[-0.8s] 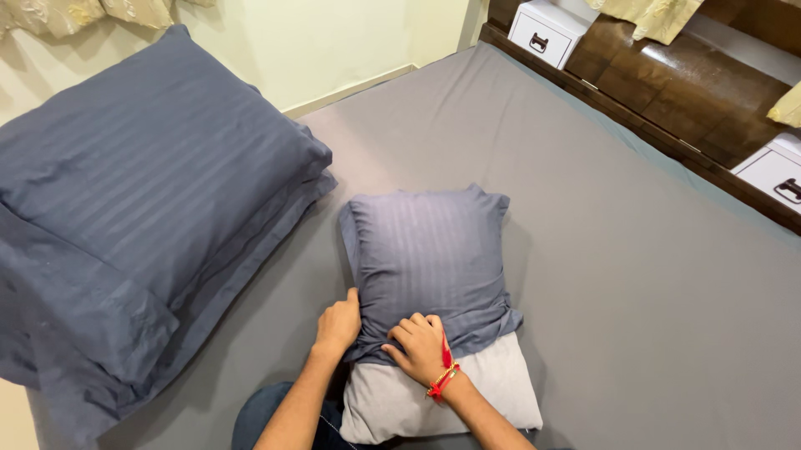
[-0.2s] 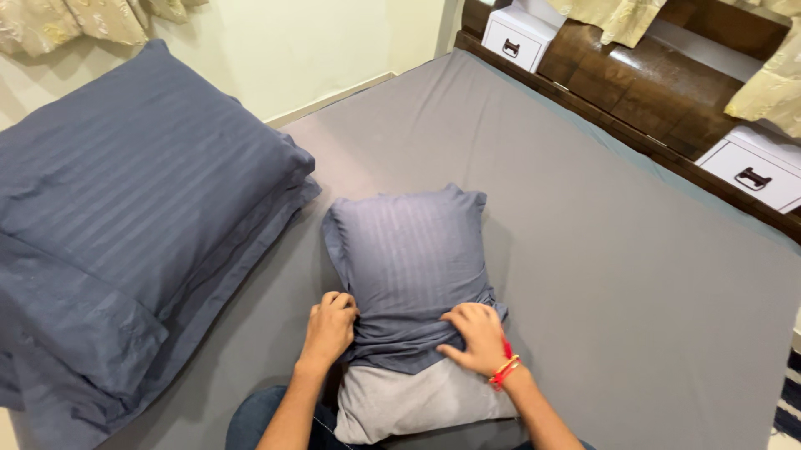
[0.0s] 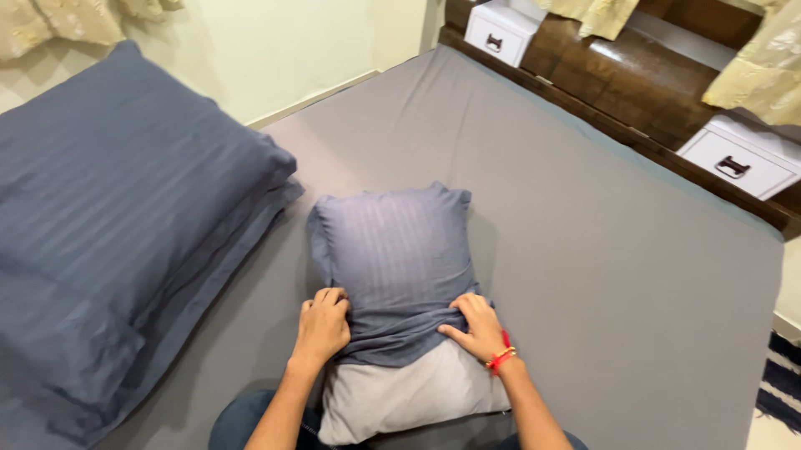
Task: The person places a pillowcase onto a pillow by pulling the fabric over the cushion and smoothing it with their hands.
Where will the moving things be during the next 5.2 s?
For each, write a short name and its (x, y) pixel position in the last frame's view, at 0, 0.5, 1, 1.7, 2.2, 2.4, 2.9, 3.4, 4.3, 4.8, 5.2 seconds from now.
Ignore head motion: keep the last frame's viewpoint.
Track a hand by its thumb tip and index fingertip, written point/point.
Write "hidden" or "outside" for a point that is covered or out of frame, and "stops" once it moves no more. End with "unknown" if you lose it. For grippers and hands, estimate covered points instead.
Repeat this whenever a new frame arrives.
light grey pillow: (411, 392) (421, 384) (417, 382) (415, 386) (394, 375) (379, 352) (393, 377) (394, 379) (395, 382) (400, 384) (402, 388)
left hand: (343, 319)/(351, 308) (421, 302)/(416, 257) (431, 276)/(436, 270) (428, 277)/(430, 272) (432, 341)/(451, 299) (409, 311)/(422, 283) (437, 371)/(432, 338) (351, 300)/(347, 292) (329, 322)/(331, 315) (337, 345)/(331, 328) (353, 327)/(339, 314)
right hand: (442, 329)/(454, 309) (461, 334)/(460, 312) (474, 314)/(474, 301) (478, 336)/(471, 327) (469, 317)/(463, 309) (468, 324)/(457, 317) (453, 302)/(455, 289) (442, 302)/(445, 289) (441, 310)/(444, 303) stops

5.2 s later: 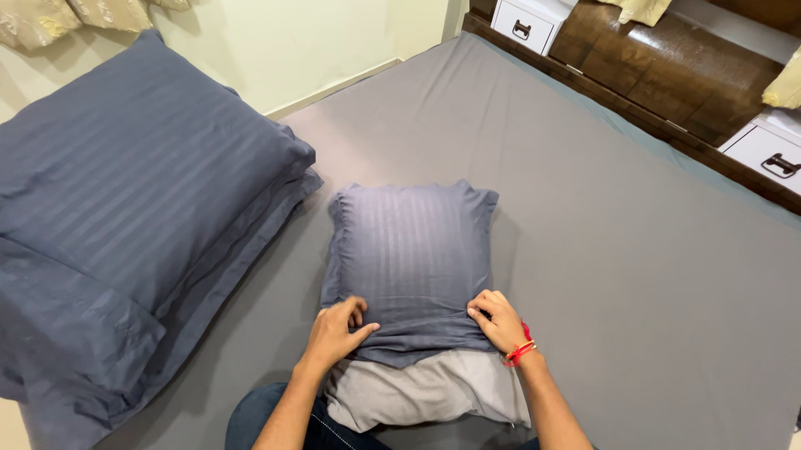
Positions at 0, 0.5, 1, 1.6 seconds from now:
light grey pillow: (423, 391) (422, 396) (423, 393) (423, 374)
left hand: (376, 327)/(361, 312) (369, 323)/(368, 319) (358, 313)/(366, 298) (482, 321)/(449, 262)
right hand: (470, 312)/(471, 313) (468, 309)/(472, 309) (469, 319)/(490, 290) (512, 283)/(473, 281)

